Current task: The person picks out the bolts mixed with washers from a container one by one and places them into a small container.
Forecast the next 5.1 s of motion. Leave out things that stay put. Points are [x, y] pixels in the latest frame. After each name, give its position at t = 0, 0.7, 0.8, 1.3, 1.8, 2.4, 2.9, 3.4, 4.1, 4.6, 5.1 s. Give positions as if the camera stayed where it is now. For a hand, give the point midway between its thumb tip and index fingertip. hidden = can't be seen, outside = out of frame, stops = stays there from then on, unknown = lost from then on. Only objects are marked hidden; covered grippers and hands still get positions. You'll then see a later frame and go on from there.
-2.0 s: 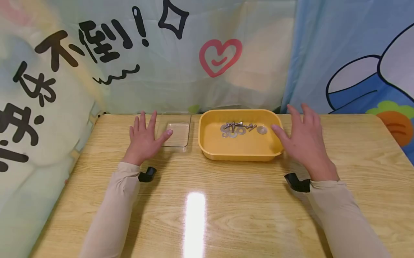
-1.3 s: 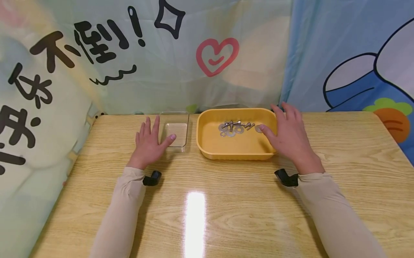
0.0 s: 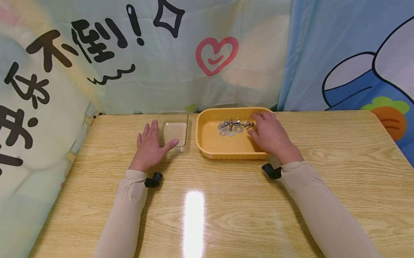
thin silver bolt: [250, 126] [250, 126] [250, 126] [247, 127] [247, 128] [247, 131] [247, 132] [246, 132] [241, 128] [236, 126] [228, 125]
right hand: [261, 124] [259, 126] [259, 126] [260, 127] [262, 129] [263, 130] [261, 131] [261, 131] [258, 130] [253, 128] [245, 126]

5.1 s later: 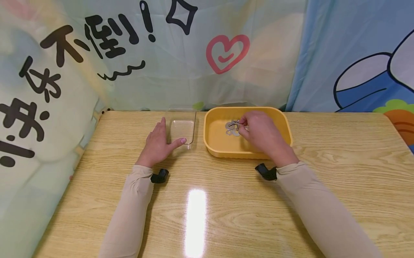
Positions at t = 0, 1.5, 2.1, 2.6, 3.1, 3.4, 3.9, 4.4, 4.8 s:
thin silver bolt: [237, 124] [203, 126] [195, 128] [190, 130] [187, 133] [188, 135] [188, 140] [174, 137] [174, 137]
right hand: [253, 126] [222, 129] [214, 129] [210, 130] [207, 132] [206, 132] [206, 132] [209, 132] [215, 130]

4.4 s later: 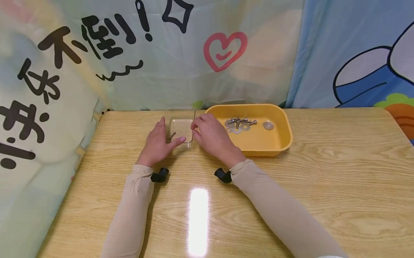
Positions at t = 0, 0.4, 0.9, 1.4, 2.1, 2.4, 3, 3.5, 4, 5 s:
right hand: [208, 130] [214, 128] [222, 127] [230, 126] [238, 125] [243, 123] [251, 121] [255, 120] [258, 119] [261, 124]

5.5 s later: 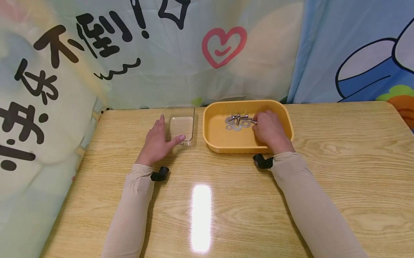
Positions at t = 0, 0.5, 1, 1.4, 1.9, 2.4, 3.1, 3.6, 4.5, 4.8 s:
silver bolt: [253, 122] [253, 122] [253, 119] [251, 116] [246, 115] [237, 114] [222, 116] [211, 119] [195, 123] [191, 124]
right hand: [265, 124] [265, 125] [265, 122] [263, 119] [258, 117] [249, 116] [235, 118] [224, 121] [209, 125] [206, 126]

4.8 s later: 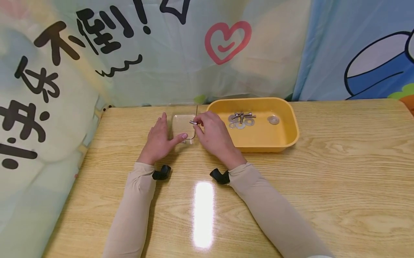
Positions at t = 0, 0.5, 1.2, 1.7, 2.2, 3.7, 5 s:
silver bolt: [193, 123] [191, 125] [192, 129] [173, 135] stops
right hand: [209, 124] [207, 127] [206, 129] [206, 128] [210, 125] [236, 114] [246, 119]

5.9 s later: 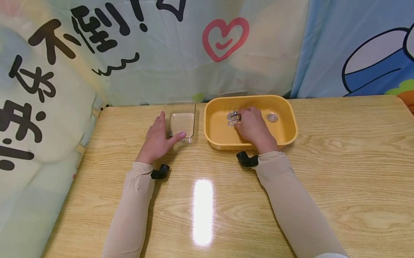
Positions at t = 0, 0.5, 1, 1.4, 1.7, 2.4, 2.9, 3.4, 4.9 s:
silver bolt: [239, 118] [240, 117] [239, 120] [239, 121] [238, 122] [238, 121] [238, 122] [238, 120] [223, 118]
right hand: [249, 120] [250, 118] [249, 123] [248, 124] [249, 124] [250, 123] [249, 123] [249, 123] [235, 119]

